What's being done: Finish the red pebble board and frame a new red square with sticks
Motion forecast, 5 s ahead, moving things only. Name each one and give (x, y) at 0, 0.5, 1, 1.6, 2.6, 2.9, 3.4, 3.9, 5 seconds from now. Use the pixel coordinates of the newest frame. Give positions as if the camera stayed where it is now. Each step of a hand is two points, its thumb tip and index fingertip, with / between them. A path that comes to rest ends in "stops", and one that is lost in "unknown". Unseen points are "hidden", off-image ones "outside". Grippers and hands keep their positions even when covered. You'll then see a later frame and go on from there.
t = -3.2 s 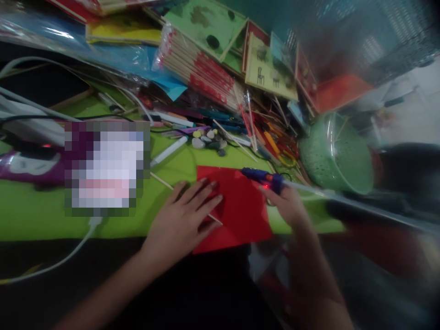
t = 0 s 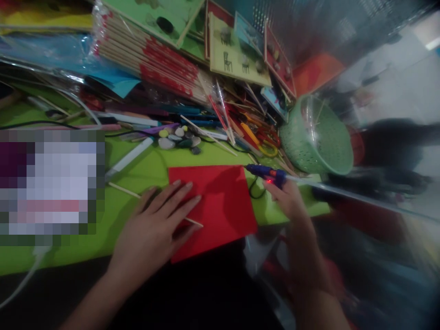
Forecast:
blue hot glue gun: (271, 175) (270, 175) (271, 176) (271, 176) (236, 176) (213, 175) (204, 174) (204, 174) (229, 172)
right hand: (262, 181)/(262, 185) (261, 181)/(260, 183) (262, 182)/(260, 183) (261, 181)/(259, 182) (229, 185)/(231, 185) (206, 185)/(208, 178) (196, 185)/(201, 179) (197, 185)/(202, 180) (219, 183)/(222, 182)

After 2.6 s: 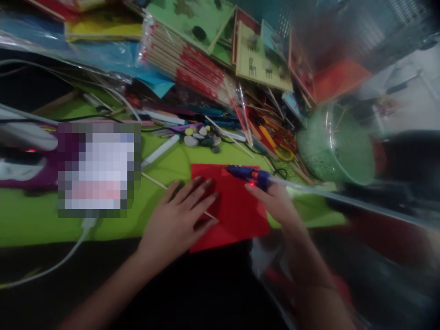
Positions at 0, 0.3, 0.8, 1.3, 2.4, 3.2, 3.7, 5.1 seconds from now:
blue hot glue gun: (253, 176) (233, 173) (225, 172) (226, 171) (249, 171) (315, 190) (309, 192) (309, 192)
thin wooden stick: (180, 197) (177, 194) (179, 192) (178, 193) (179, 195) (188, 197) (187, 199) (220, 168)
left hand: (214, 216)/(219, 195) (214, 218)/(218, 196) (213, 219)/(217, 194) (213, 219)/(217, 195) (213, 217)/(218, 195) (201, 215)/(220, 198) (191, 202)/(192, 201) (176, 169)/(181, 168)
right hand: (247, 184)/(247, 185) (226, 182)/(227, 176) (217, 181)/(220, 176) (218, 181)/(221, 178) (238, 181)/(239, 181) (317, 191)/(303, 199) (328, 197)/(325, 201) (248, 170)/(239, 170)

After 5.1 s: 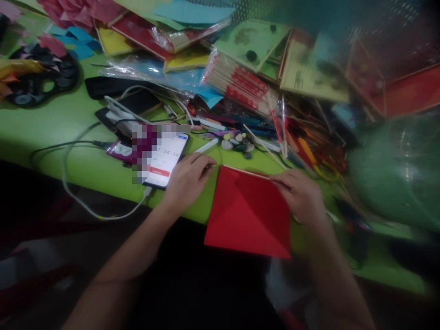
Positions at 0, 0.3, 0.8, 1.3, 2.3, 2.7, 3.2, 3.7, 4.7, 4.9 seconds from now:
left hand: (210, 166)/(214, 166) (212, 168)/(216, 166) (218, 173)/(226, 167) (219, 175)/(228, 168) (219, 174)/(225, 165) (219, 175)/(224, 165) (219, 175)/(224, 165) (218, 176)/(226, 165) (221, 178)/(227, 167) (222, 178)/(227, 167)
right hand: (276, 181)/(267, 179) (274, 181)/(266, 179) (275, 180)/(265, 178) (279, 177)/(271, 175) (290, 178)/(289, 178) (291, 178)/(289, 178) (290, 177)/(289, 177) (303, 174)/(296, 170) (275, 188)/(270, 173) (274, 188)/(270, 174)

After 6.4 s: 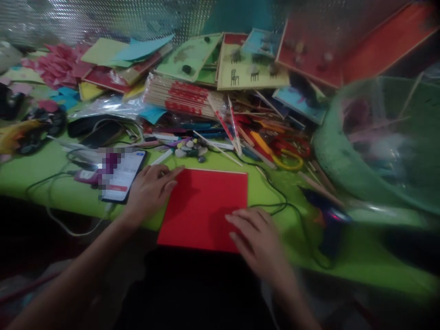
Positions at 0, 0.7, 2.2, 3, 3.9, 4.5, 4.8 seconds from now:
right hand: (233, 232)/(226, 217) (234, 231)/(228, 217) (232, 181)/(233, 167) (231, 183)/(233, 168) (228, 185)/(230, 171) (238, 183)/(238, 170) (235, 183)/(237, 170)

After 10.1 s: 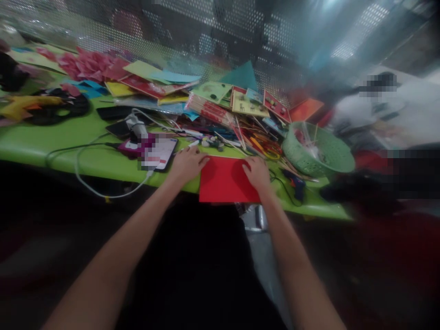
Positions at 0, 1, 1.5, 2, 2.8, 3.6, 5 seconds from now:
thin wooden stick: (226, 157) (226, 157) (226, 157) (229, 157) (232, 156) stops
red paper square: (228, 180) (228, 180) (228, 180) (228, 180) (233, 183) stops
left hand: (207, 158)/(207, 153) (207, 159)/(208, 154) (207, 159)/(207, 154) (218, 154)/(218, 155) (226, 155)/(224, 158) (237, 157)/(236, 161) (231, 156)/(227, 160)
right hand: (245, 164)/(244, 157) (247, 163)/(246, 156) (250, 163)/(249, 158) (246, 160)/(244, 159) (252, 153)/(254, 150) (250, 155)/(252, 157) (250, 154)/(251, 157)

